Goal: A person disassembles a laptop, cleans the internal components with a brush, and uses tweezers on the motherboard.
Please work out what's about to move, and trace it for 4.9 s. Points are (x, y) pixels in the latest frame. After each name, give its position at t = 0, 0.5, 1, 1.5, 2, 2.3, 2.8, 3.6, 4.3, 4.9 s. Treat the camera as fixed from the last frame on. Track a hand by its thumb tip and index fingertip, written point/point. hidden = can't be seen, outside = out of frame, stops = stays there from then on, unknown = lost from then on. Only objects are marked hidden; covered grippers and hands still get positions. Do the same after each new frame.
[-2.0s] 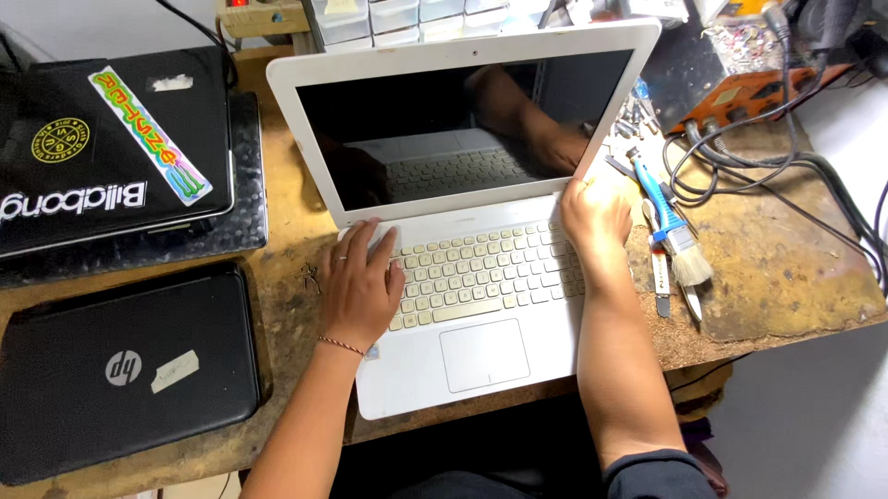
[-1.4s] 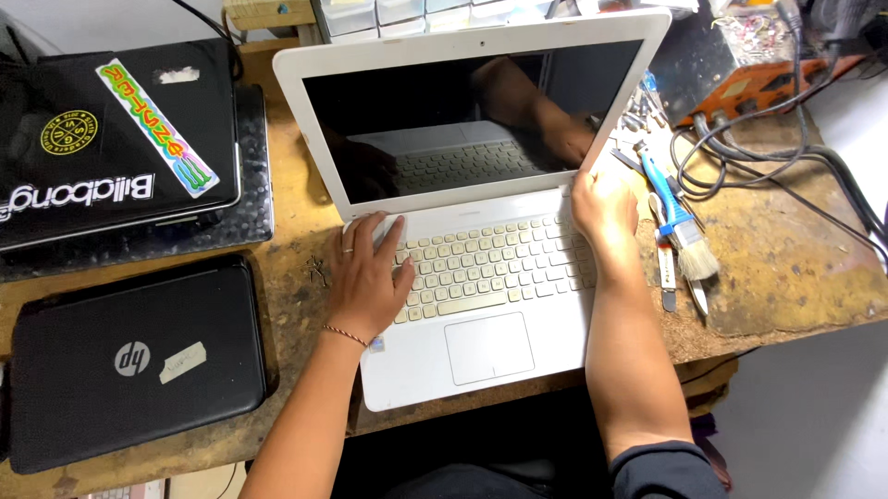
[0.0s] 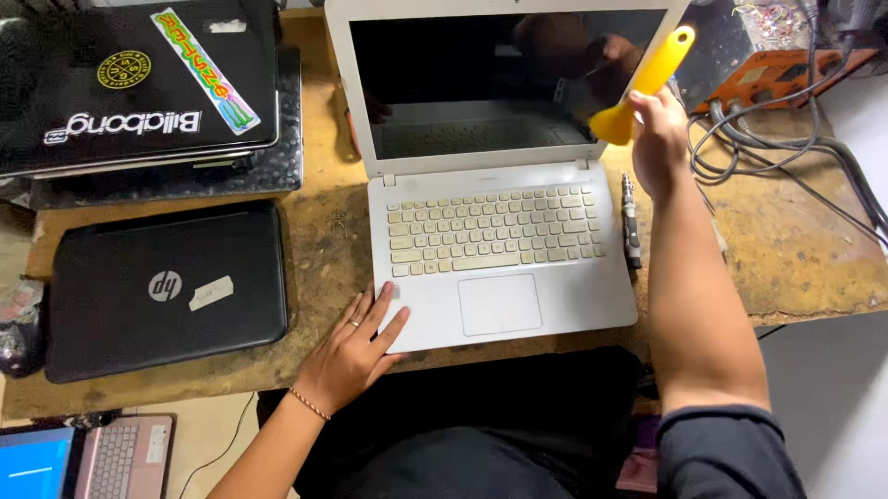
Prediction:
white laptop: (488, 175) (481, 220) (491, 219) (482, 221) (474, 217) (473, 206) (468, 208) (470, 207) (454, 160) (436, 148)
white keyboard top panel: (497, 256) (495, 303) (506, 281) (503, 295) (498, 294) (498, 288) (491, 293) (495, 274) (508, 205) (404, 159)
yellow plastic scraper: (644, 86) (640, 130) (621, 135) (613, 127) (606, 130) (659, 108) (602, 102) (668, 104) (767, 86) (387, 94)
left hand: (405, 355)/(407, 309) (395, 417)/(384, 377) (360, 379)/(357, 325) (372, 425)/(367, 363) (358, 423)/(357, 361) (355, 428)/(358, 364) (342, 386)/(351, 356) (330, 379)/(341, 331) (308, 201)/(323, 211) (313, 156)/(313, 181)
right hand: (635, 101)/(635, 85) (630, 139)/(633, 128) (610, 136)/(612, 133) (600, 133)/(604, 125) (594, 135)/(589, 127) (642, 112)/(627, 102) (571, 145)/(582, 107) (609, 148)/(656, 124) (807, 35)/(793, 35) (439, 159)/(435, 131)

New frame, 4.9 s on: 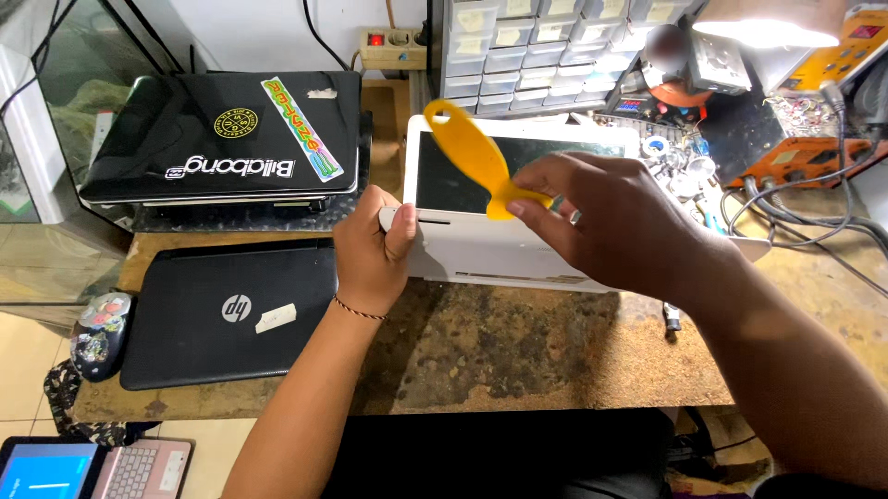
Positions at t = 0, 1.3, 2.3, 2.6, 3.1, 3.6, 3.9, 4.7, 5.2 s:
white laptop: (506, 208) (560, 212) (544, 204) (529, 207) (527, 217) (534, 320) (535, 321) (536, 275) (549, 226)
white keyboard top panel: (479, 215) (596, 237) (593, 227) (584, 220) (544, 233) (548, 206) (543, 208) (546, 186) (568, 259)
yellow plastic scraper: (479, 164) (823, 228) (887, 239) (563, 165) (523, 155) (503, 144) (496, 135) (507, 163) (502, 333)
left hand: (407, 208)/(396, 228) (447, 243)/(454, 226) (523, 261)/(518, 231) (526, 263)/(521, 235) (524, 286)/(518, 267) (492, 443)/(486, 426) (497, 438)/(507, 439) (498, 393)/(510, 380) (383, 255)/(445, 246)
right hand: (518, 219)/(514, 195) (765, 253)/(781, 251) (841, 246)/(826, 247) (572, 219)/(581, 208) (541, 206)/(567, 208) (530, 162)/(528, 149) (533, 154)/(529, 152) (547, 171)/(541, 159) (537, 290)/(540, 291)

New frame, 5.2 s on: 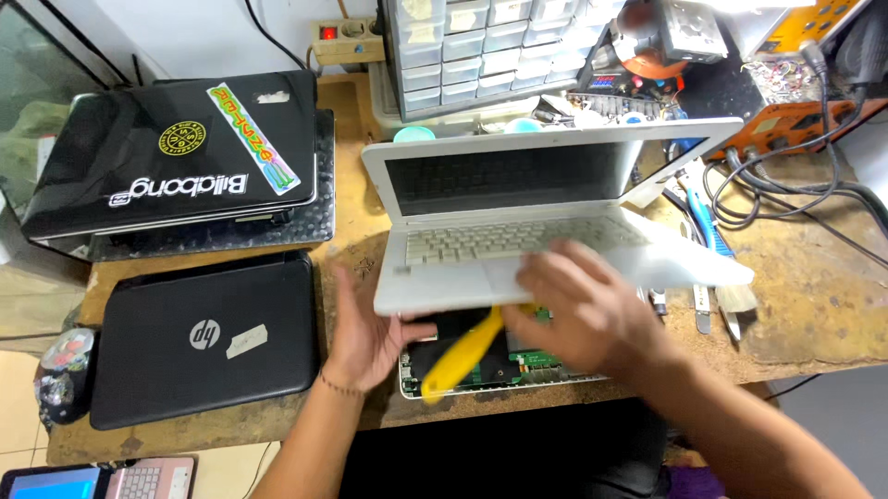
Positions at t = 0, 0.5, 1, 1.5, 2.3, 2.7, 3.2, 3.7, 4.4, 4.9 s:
white laptop: (520, 222) (515, 242) (512, 246) (512, 246) (512, 246) (512, 246) (519, 244) (517, 223) stops
white keyboard top panel: (534, 263) (525, 301) (517, 307) (515, 331) (246, 333) (250, 335) (245, 329) stops
yellow plastic scraper: (469, 349) (698, 270) (686, 267) (677, 266) stops
black insulating sheet: (465, 353) (465, 353) (465, 353) (465, 353) (465, 353) (465, 353) (465, 353) (465, 353) (465, 353) (428, 296)
left hand: (344, 271)/(413, 251) (407, 327)/(403, 291) (415, 324)/(410, 287) (398, 349)/(385, 313) (111, 377)/(92, 350) (162, 368)/(129, 337) (505, 374)/(491, 313) (504, 375)/(486, 313) (484, 372)/(459, 314) (400, 342)/(405, 315)
right hand: (506, 297)/(508, 299) (679, 317)/(662, 287) (687, 284)/(698, 294) (655, 321)/(660, 328) (366, 334)/(368, 293) (395, 337)/(391, 299) (709, 171)/(697, 163) (679, 101)/(652, 151) (526, 333)/(537, 289) (448, 330)/(441, 298)

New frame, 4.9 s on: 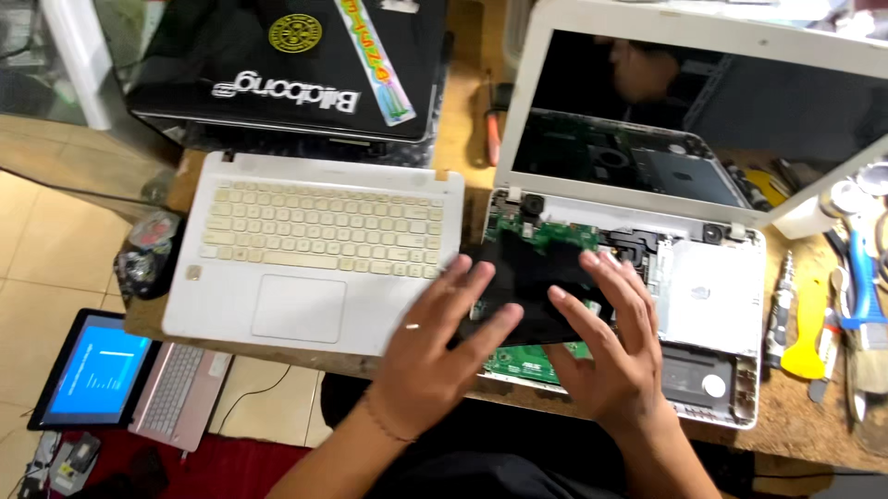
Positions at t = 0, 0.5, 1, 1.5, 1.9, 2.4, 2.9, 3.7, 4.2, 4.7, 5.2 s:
black insulating sheet: (534, 288) (340, 254) stops
blue-handled paintbrush: (867, 312) (867, 312) (867, 312) (872, 318) outside (659, 282) (614, 264) (592, 339) (599, 263) (601, 239) (604, 207)
left hand: (492, 330)/(509, 305) (344, 314)/(336, 275) (507, 370)/(517, 341) (558, 370)/(569, 329) (558, 369)/(564, 333) (564, 364)/(539, 290) (569, 393)/(521, 310) (558, 408)/(521, 323) (555, 405)/(508, 326) (557, 399)/(519, 327) (564, 384)/(557, 327)
right hand: (544, 329)/(550, 295) (451, 368)/(457, 304) (679, 339)/(712, 306) (838, 324)/outside outside (627, 257)/(627, 252) (587, 259)/(580, 253) (582, 327)/(588, 323) (590, 278)/(573, 273) (584, 232)/(578, 221) (622, 215)/(603, 193)

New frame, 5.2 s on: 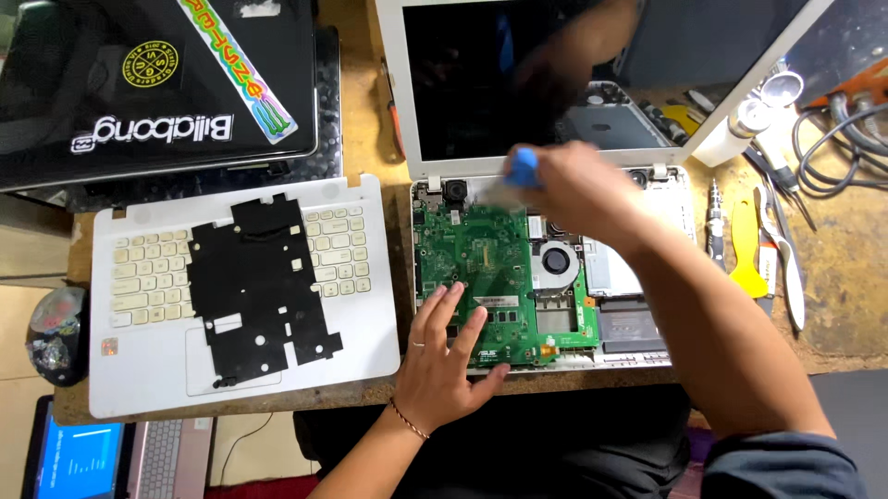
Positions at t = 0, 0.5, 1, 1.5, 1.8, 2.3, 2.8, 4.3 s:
blue-handled paintbrush: (513, 177) (611, 150) (678, 127) (697, 250) (609, 281) (552, 340) (649, 234) (467, 230)
left hand: (509, 365)/(484, 312) (506, 360)/(496, 314) (503, 355)/(495, 317) (502, 353)/(499, 326) (502, 350)/(499, 325) (495, 353)/(489, 314) (463, 342)/(484, 311) (490, 434)/(455, 391)
right hand: (528, 182)/(506, 164) (609, 150)/(605, 161) (684, 155)/(675, 152) (672, 256)/(662, 239) (616, 288)/(593, 272) (549, 325)/(545, 322) (613, 250)/(611, 235) (454, 241)/(435, 235)

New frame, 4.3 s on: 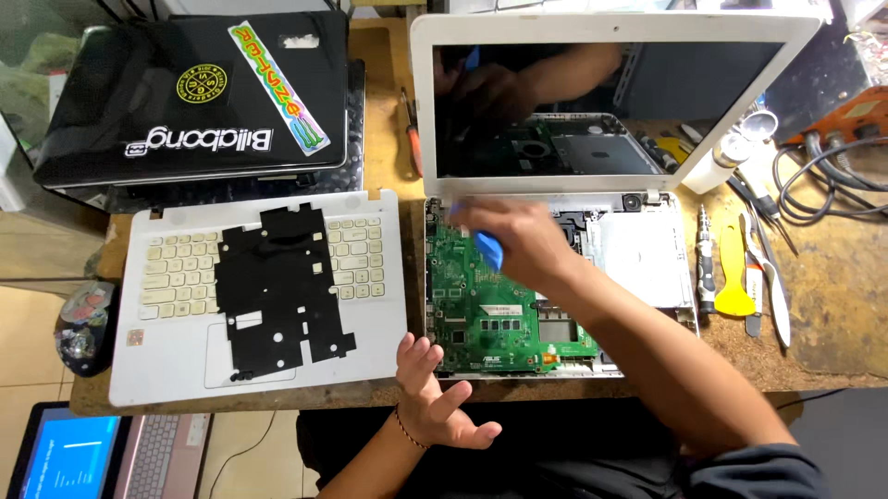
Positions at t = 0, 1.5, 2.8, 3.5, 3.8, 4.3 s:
blue-handled paintbrush: (479, 238) (463, 214) (560, 309) outside (802, 282) (731, 289)
left hand: (495, 431)/(465, 384) (510, 390)/(505, 378) (490, 433)/(476, 391) (512, 379)/(515, 365) (507, 372)/(514, 355) (509, 365)/(513, 352)
right hand: (466, 248)/(449, 241) (479, 220)/(459, 211) (550, 328)/(536, 315) outside (793, 279)/(816, 259) (790, 241)/(794, 245)

